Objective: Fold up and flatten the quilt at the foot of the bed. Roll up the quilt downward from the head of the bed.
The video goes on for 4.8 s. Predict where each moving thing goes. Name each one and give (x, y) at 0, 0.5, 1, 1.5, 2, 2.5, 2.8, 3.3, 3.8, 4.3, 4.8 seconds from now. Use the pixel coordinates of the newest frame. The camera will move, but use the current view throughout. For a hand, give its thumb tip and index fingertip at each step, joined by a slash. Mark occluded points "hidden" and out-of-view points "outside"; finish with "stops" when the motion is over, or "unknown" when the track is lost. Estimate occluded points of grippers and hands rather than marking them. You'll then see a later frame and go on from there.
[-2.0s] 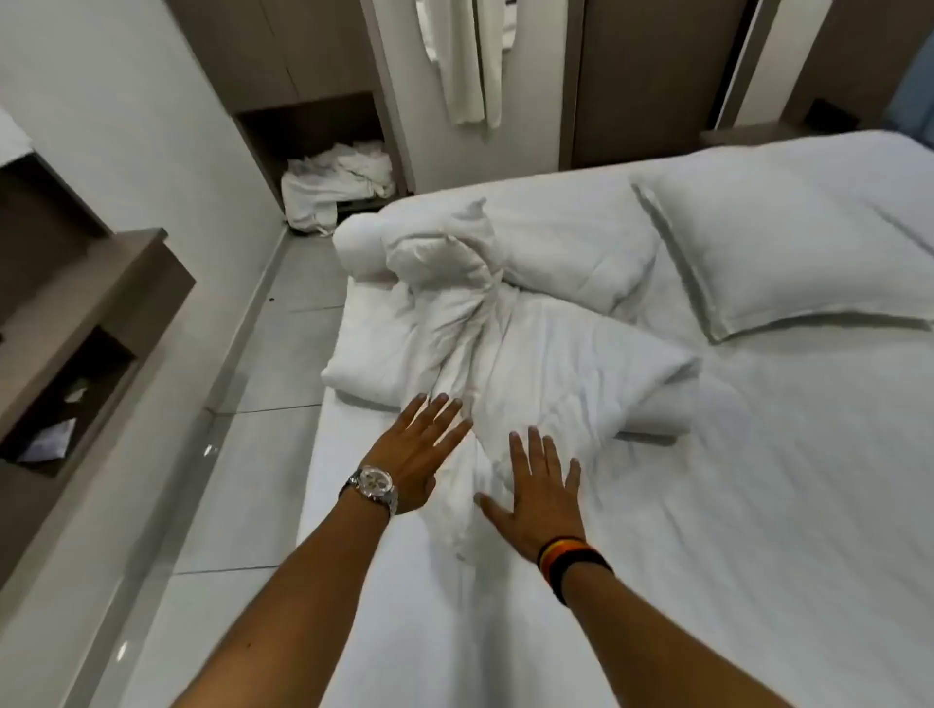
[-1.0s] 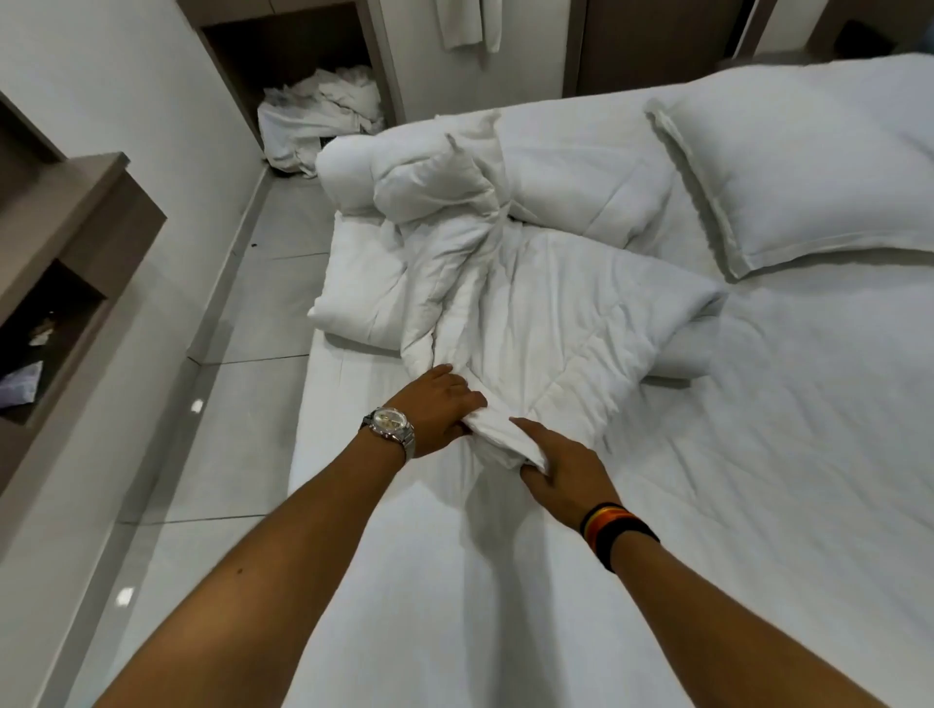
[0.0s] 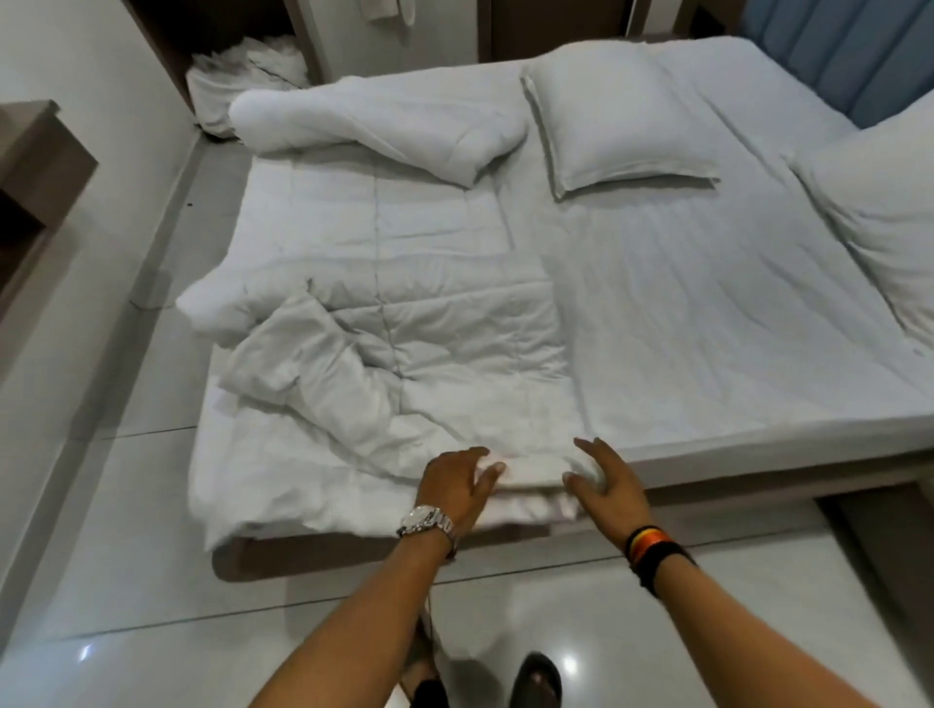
white quilt: (394, 299) (395, 336) (392, 336) (403, 358) (378, 410) (370, 403) (378, 385) (349, 329) (368, 318) (382, 321) (370, 291)
left hand: (500, 464)/(487, 451) (384, 473)/(323, 530) (380, 463)/(326, 540) (356, 536)/(348, 583) (260, 645)/(266, 653) (223, 695)/(239, 692) (255, 683)/outside (179, 528)/(185, 533) (194, 396)/(205, 412) (240, 357)/(237, 367) (227, 282)/(236, 299)
right hand: (564, 478)/(574, 443) (498, 476)/(513, 519) (489, 488)/(505, 508) (534, 567)/(560, 585) (513, 600)/(537, 618) (524, 634)/(554, 639) (522, 626)/(543, 660) (344, 513)/(385, 529) (224, 411)/(279, 393) (239, 404)/(293, 387) (233, 324)/(281, 312)

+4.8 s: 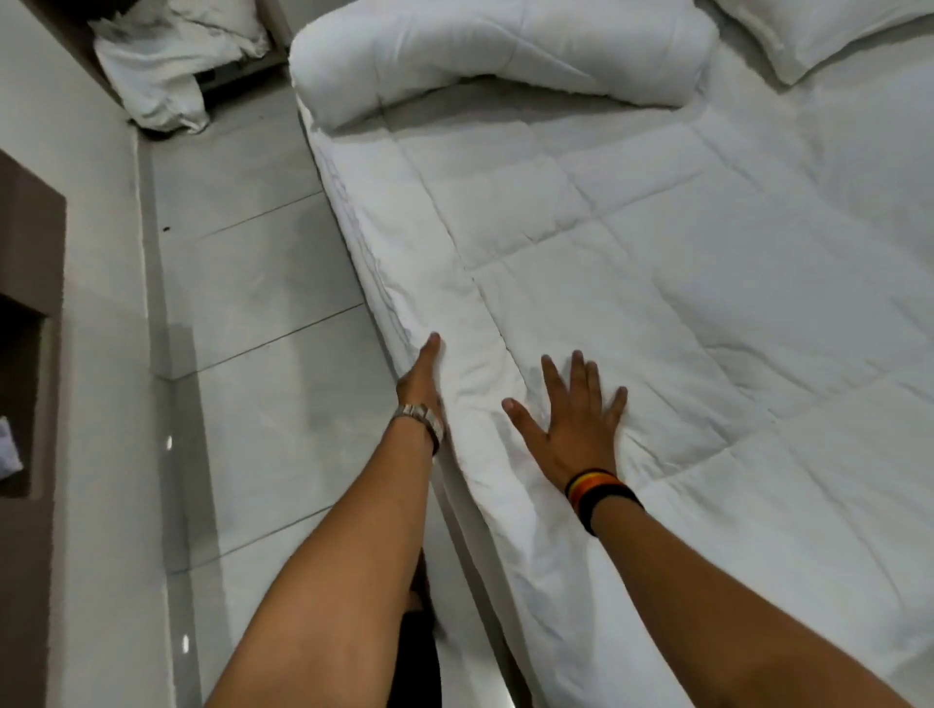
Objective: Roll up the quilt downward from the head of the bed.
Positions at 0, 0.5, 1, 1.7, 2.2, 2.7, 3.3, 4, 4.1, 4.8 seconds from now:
white quilt: (642, 285) (483, 200) (463, 127) (440, 19) outside outside (449, 21) outside outside outside
left hand: (445, 332)/(443, 353) (401, 295)/(395, 304) (373, 152)/(356, 195) (351, 124)/(308, 122) outside (415, 26)/(411, 0) (425, 27)/(435, 26) outside outside outside
right hand: (511, 401)/(549, 357) (455, 327)/(498, 298) (419, 181)/(464, 165) (414, 71)/(467, 84) outside (419, 53)/(473, 59) (429, 43)/(478, 57) outside outside outside

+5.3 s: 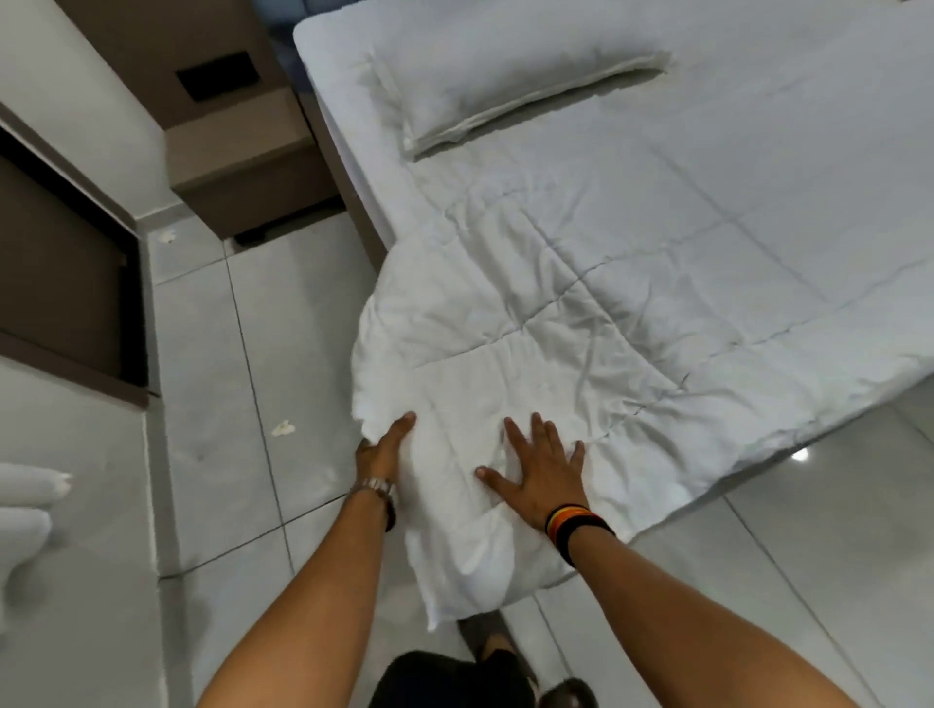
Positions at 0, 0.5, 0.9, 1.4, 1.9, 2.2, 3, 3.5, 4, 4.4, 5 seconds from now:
white quilt: (628, 321) (586, 275) (579, 270) (542, 272) (552, 251) (531, 269) (537, 256) (537, 256) (537, 256) (492, 368) (496, 355)
left hand: (414, 413)/(384, 423) (392, 349)/(419, 371) (373, 323)/(405, 339) (371, 356)/(397, 370) (342, 275)/(369, 294) (322, 306)/(342, 324) (370, 309)/(379, 288) (438, 329)/(461, 300) (386, 339)/(380, 313) (391, 331)/(406, 352) (394, 333)/(412, 342)
right hand: (481, 467)/(510, 417) (406, 400)/(454, 379) (421, 398)/(464, 387) (417, 430)/(422, 454) (455, 479)/(449, 542) (408, 520)/(425, 578) (408, 385)/(456, 401) (464, 372)/(509, 378) (443, 469)/(475, 508) (482, 509)/(487, 569) (487, 509)/(495, 569)

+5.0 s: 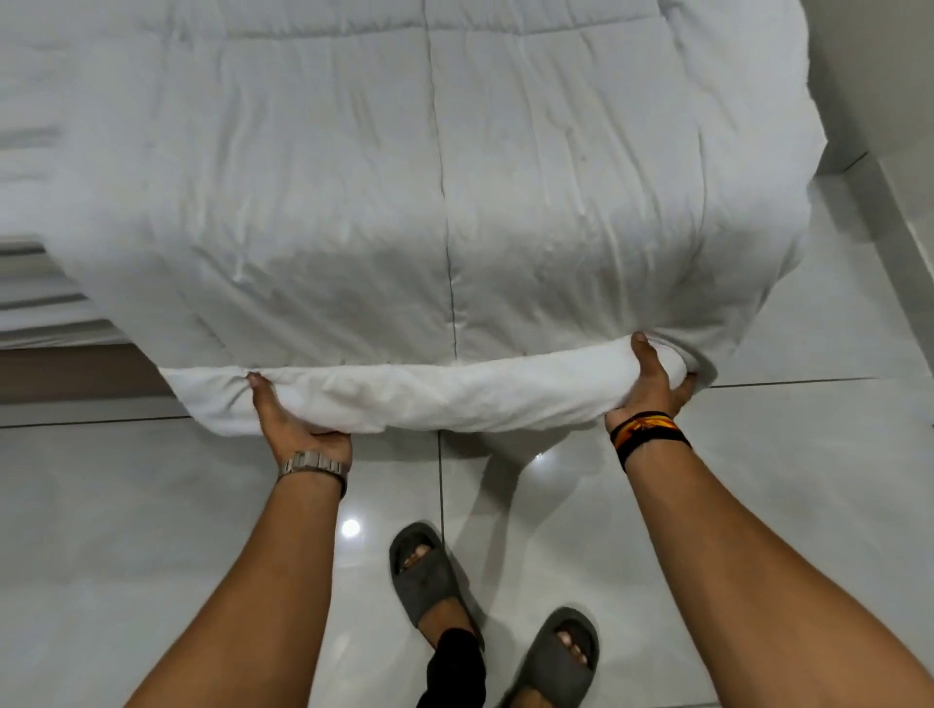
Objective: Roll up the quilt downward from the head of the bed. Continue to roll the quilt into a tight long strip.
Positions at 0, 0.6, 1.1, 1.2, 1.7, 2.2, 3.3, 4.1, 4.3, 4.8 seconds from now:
white quilt: (438, 175) hidden outside outside outside outside outside outside outside outside
left hand: (266, 365)/(296, 355) outside outside outside outside outside outside outside outside outside
right hand: (630, 334)/(685, 369) outside outside outside outside outside outside (933, 446)/outside outside outside

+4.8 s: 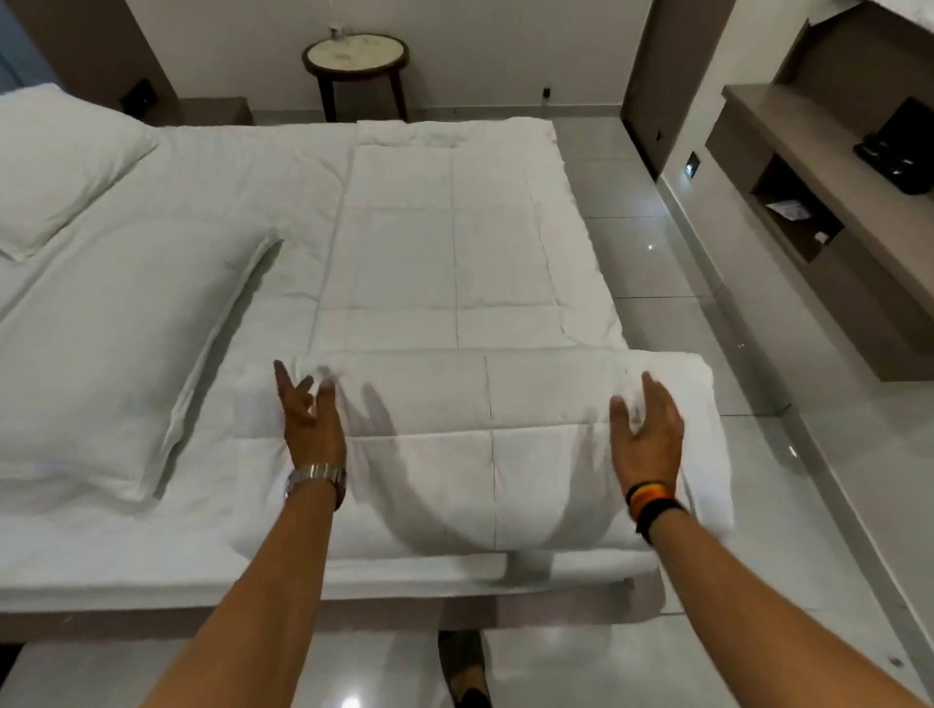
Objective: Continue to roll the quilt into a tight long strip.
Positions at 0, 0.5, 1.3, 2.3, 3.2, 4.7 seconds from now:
white quilt: (474, 365) (467, 356) (466, 360) (477, 565) (464, 372) (467, 373)
left hand: (328, 384)/(278, 365) (374, 425)/(346, 408) (355, 456)/(280, 488) outside (361, 380)/(338, 365) (357, 459)/(281, 460)
right hand: (619, 400)/(648, 380) (566, 410)/(591, 389) (583, 440)/(663, 455) outside (552, 355)/(573, 332) (591, 445)/(659, 445)

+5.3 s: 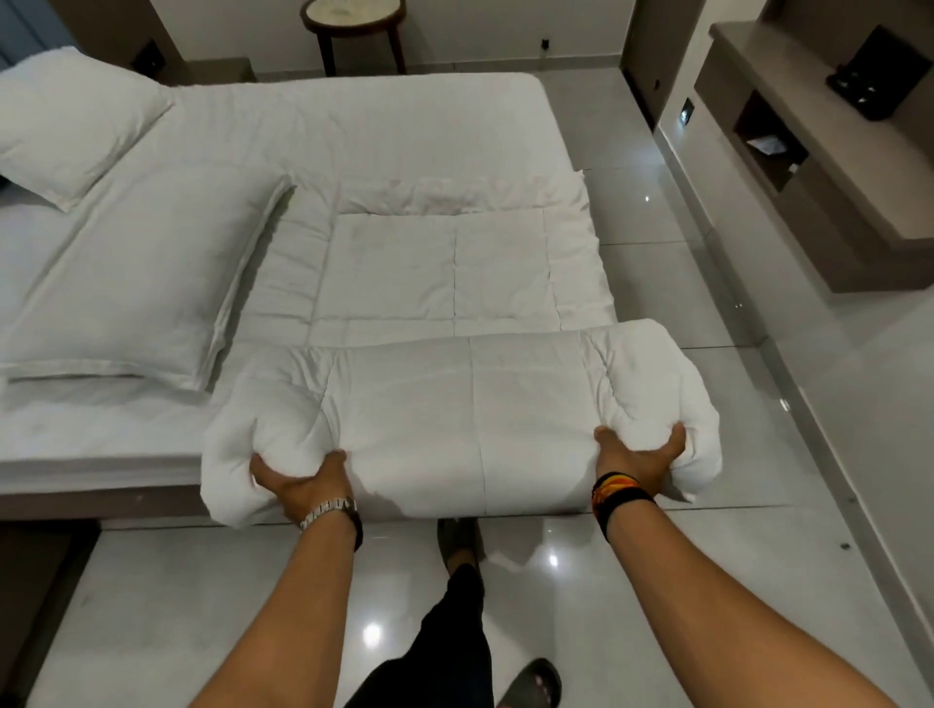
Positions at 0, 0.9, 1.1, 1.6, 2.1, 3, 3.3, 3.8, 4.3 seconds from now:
white quilt: (464, 377) (463, 269) (459, 264) (453, 251) (460, 249) (460, 380) (453, 311) (457, 306) (457, 299)
left hand: (342, 450)/(258, 454) (404, 246)/(391, 238) (401, 241)/(387, 234) (371, 291)/(311, 318) (376, 284)/(314, 301) (329, 392)/(250, 405) (337, 270)/(301, 261) (396, 286)/(374, 267) (442, 255)/(421, 237)
right hand: (600, 425)/(675, 424) (535, 241)/(557, 234) (541, 235)/(564, 227) (558, 280)/(622, 304) (552, 265)/(608, 269) (610, 368)/(674, 361) (567, 267)/(597, 252) (522, 272)/(543, 253) (473, 254)/(484, 237)

